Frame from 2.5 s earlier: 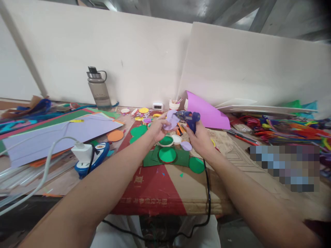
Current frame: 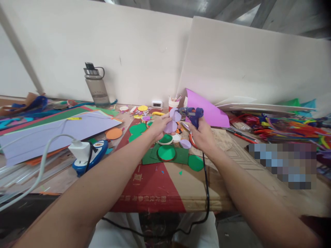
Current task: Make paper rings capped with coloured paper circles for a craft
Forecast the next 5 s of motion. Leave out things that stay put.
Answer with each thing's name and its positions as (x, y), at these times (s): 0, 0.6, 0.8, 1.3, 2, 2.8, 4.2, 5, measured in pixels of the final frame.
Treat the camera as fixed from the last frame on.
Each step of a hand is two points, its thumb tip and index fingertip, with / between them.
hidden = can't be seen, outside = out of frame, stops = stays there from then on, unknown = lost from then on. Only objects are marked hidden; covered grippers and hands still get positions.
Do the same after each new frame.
lilac paper circle: (175, 114) (172, 110) (173, 112) (175, 113) (171, 111) (173, 112) (170, 110) (170, 109)
left hand: (175, 119)/(179, 114) (172, 116)/(176, 112) (174, 118)/(178, 113) (174, 118)/(177, 110) (170, 115)/(172, 108) (174, 117)/(179, 113) (170, 115)/(172, 106) (171, 114)/(173, 107)

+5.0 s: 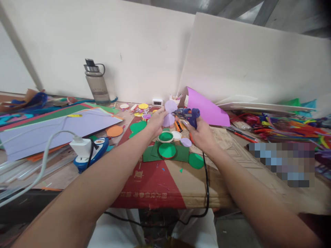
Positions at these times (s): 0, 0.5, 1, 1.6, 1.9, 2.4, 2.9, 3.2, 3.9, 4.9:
blue hot glue gun: (191, 115) (195, 113) (195, 114) (196, 114) (195, 114) (190, 116) (194, 114) (200, 112) (232, 133) (232, 140)
lilac paper circle: (171, 107) (174, 110) (175, 111) (175, 111) (178, 114) (173, 109) (170, 108) (172, 111) (173, 115) (188, 117)
lilac and orange paper circle: (169, 120) (171, 122) (171, 123) (172, 124) (173, 125) (171, 122) (168, 121) (168, 122) (169, 123) (173, 124)
left hand: (172, 112)/(174, 105) (174, 114)/(177, 106) (174, 115)/(177, 108) (175, 116)/(177, 108) (176, 117)/(179, 110) (173, 114)/(176, 106) (170, 113)/(173, 106) (171, 115)/(174, 109) (170, 116)/(172, 113) (175, 121)/(177, 116)
right hand: (187, 123)/(186, 115) (189, 121)/(189, 114) (189, 121)/(189, 115) (190, 121)/(190, 115) (189, 121)/(189, 115) (186, 124)/(185, 115) (190, 122)/(189, 116) (193, 120)/(194, 114) (225, 135)/(229, 136) (192, 122)/(193, 123)

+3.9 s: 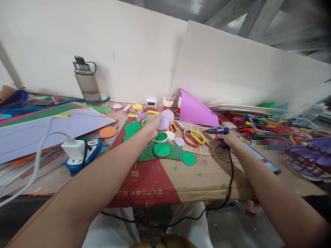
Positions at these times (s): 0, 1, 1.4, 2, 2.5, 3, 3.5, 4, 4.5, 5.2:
lilac paper circle: (168, 116) (181, 118) (181, 119) (180, 120) (178, 120) (177, 121) (177, 121) (178, 122) stops
lilac and orange paper circle: (163, 124) (168, 125) (167, 121) (174, 121) hidden hidden hidden hidden hidden hidden
left hand: (165, 117)/(166, 114) (169, 122)/(171, 117) (169, 117)/(168, 116) (175, 120)/(173, 118) (175, 121)/(171, 122) (173, 121)/(169, 121) (176, 121)/(174, 121) (177, 122)/(175, 123) (177, 122)/(175, 124) (180, 123)/(176, 124)
right hand: (215, 134)/(218, 136) (185, 123)/(186, 124) (186, 124)/(187, 125) (184, 125)/(184, 126) (181, 124)/(184, 127) stops

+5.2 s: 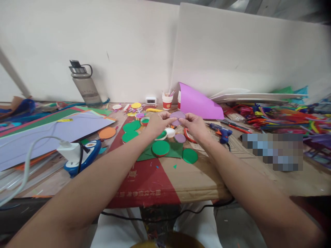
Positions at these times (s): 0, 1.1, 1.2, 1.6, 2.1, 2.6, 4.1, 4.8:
white paper ring with green base: (161, 135) (160, 134) (160, 134) (160, 134) (169, 125) (166, 120) (170, 123) (174, 117)
left hand: (178, 119)/(174, 121) (159, 137)/(162, 127) (158, 139)/(161, 131) (159, 136)/(159, 132) (171, 119)/(173, 118) (166, 109)/(172, 111) (170, 113)/(174, 114) (179, 119)/(179, 115)
right hand: (178, 119)/(182, 122) (175, 122)/(176, 124) (175, 123)/(174, 124) (175, 121)/(175, 124) (182, 118)/(174, 114) (180, 120)/(170, 113) (180, 117)/(182, 115) (180, 117)/(184, 113)

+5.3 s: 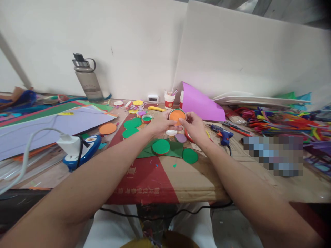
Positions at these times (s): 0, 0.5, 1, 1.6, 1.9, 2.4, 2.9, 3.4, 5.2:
lilac and orange paper circle: (177, 116) (178, 117) (158, 106) (160, 111) (170, 116) hidden hidden hidden hidden
white paper ring with green base: (177, 116) (178, 117) (158, 106) (160, 111) (169, 116) (172, 118) (171, 109) (177, 108) (179, 115)
green-capped paper ring: (161, 146) (161, 146) (161, 146) (162, 135) (178, 114) (178, 116) (176, 112) (177, 113) (181, 113)
left hand: (181, 122)/(182, 114) (181, 124)/(183, 116) (160, 111)/(159, 103) (157, 104)/(163, 105) (167, 107)/(173, 110) (171, 109)/(178, 112) (179, 116)/(178, 110) (179, 115)/(176, 109) (170, 107)/(172, 115)
right hand: (180, 119)/(183, 119) (178, 123)/(181, 119) (177, 124)/(177, 125) (164, 142)/(159, 130) (181, 115)/(176, 110) (174, 124)/(177, 108) (178, 119)/(181, 105) (182, 115)/(182, 114) (184, 113)/(188, 118)

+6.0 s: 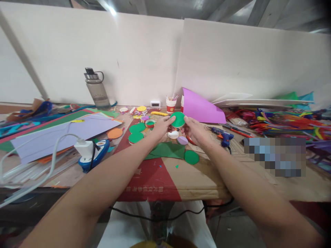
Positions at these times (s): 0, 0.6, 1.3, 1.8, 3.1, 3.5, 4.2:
green-capped paper ring: (178, 120) (178, 119) (180, 119) (177, 117) (130, 112) (131, 122) (131, 123)
left hand: (178, 116)/(177, 122) (180, 123)/(178, 118) (171, 108)/(177, 118) (182, 120)/(179, 117) (131, 112)/(126, 107) (132, 123)/(130, 119) (118, 107)/(117, 102)

